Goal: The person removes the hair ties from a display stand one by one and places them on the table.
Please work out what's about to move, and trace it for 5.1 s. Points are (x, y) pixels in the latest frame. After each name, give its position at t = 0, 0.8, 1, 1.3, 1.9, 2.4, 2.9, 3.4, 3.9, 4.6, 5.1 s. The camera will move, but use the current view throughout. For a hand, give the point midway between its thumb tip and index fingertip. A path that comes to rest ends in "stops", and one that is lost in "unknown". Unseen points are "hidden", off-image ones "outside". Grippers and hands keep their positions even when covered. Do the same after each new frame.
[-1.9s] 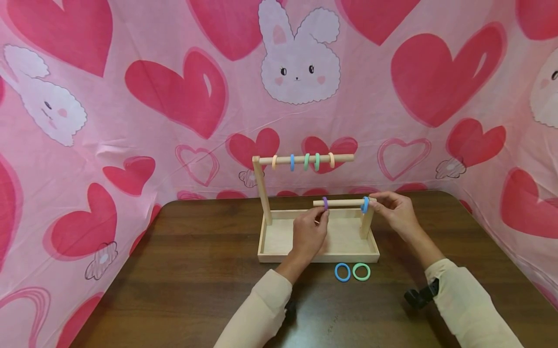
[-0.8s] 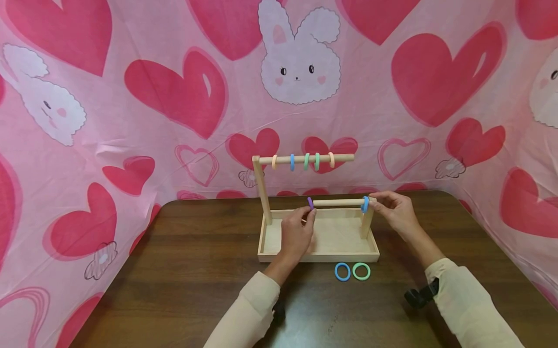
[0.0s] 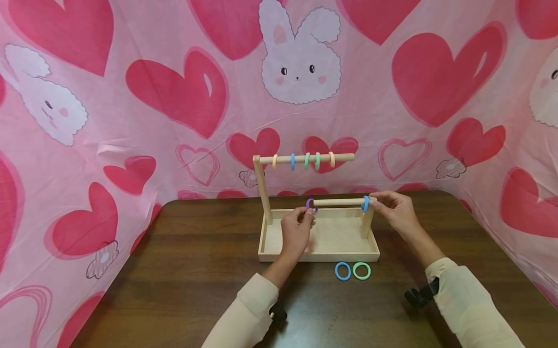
purple hair tie: (311, 206) (317, 221) (318, 224) (319, 228) (324, 240) (325, 254) (324, 269) (324, 273) stops
left hand: (314, 212) (318, 227) (318, 230) (319, 234) (324, 245) (324, 260) (322, 275) (322, 278) (323, 279) (326, 258) (358, 218)

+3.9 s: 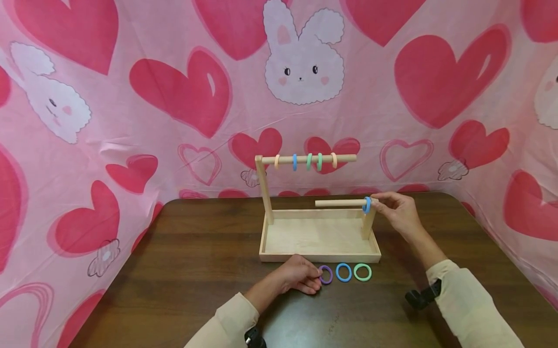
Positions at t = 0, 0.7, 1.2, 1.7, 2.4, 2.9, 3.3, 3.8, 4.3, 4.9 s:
light blue hair tie: (367, 205) (367, 205) (367, 205) (367, 202) (367, 202) (365, 200) (363, 200) (361, 200) (353, 199) (344, 199)
left hand: (324, 280) (328, 259) (360, 219) (368, 211) (372, 210) (370, 209) (369, 208) (367, 207) (360, 207) (350, 207)

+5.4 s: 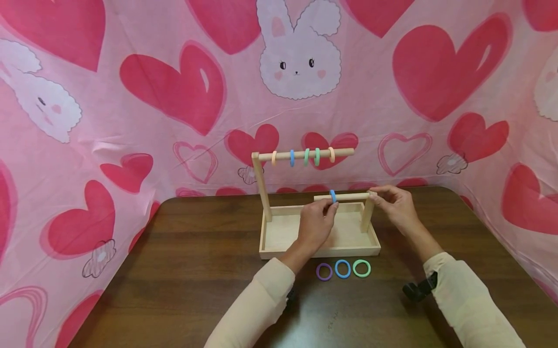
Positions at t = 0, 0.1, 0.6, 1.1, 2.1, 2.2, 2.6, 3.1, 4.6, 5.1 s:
light blue hair tie: (333, 196) (332, 196) (327, 197) (321, 197) (309, 200) (308, 203) (306, 208) (302, 211) (305, 241) (304, 256)
left hand: (339, 204) (337, 204) (332, 205) (326, 206) (311, 208) (310, 210) (307, 214) (303, 218) (304, 248) (301, 265)

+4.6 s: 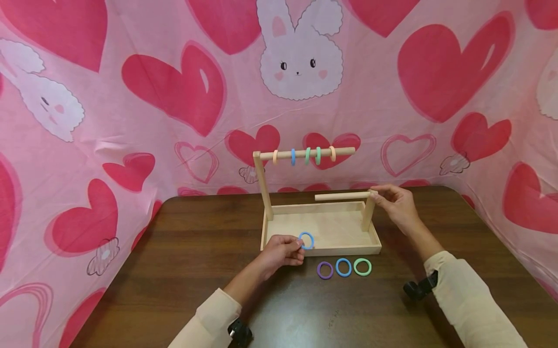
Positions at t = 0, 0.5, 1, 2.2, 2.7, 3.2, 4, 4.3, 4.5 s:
light blue hair tie: (306, 241) (305, 256) (306, 264) (306, 269) stops
left hand: (305, 248) (302, 264) (303, 271) (304, 276) (301, 274) (300, 273) (298, 263) (296, 247) (292, 236)

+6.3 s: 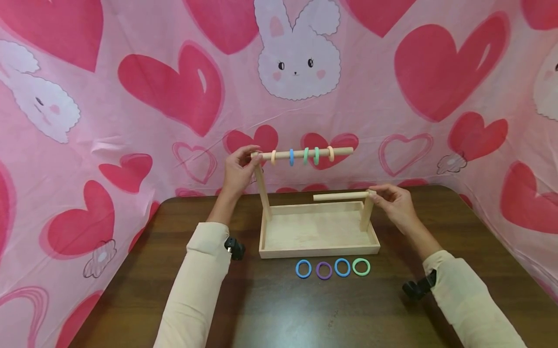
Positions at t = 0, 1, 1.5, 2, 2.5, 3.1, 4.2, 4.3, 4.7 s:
peach hair tie: (331, 154) (331, 154) (331, 154) (331, 154) (331, 154) (331, 153) (341, 152) (342, 152) (348, 151)
right hand: (371, 193) (371, 192) (371, 191) (358, 180) (342, 167) (333, 158) (339, 156) (340, 156) (346, 155)

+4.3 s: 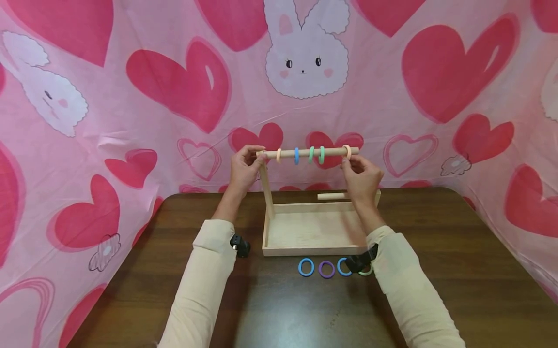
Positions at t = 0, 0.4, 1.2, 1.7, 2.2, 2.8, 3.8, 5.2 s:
peach hair tie: (348, 152) (353, 151) (363, 151) (366, 154) (368, 158) (371, 167) (375, 184) (381, 229)
right hand: (346, 155) (351, 155) (363, 156) (366, 159) (367, 161) (374, 171) (379, 190) (390, 237)

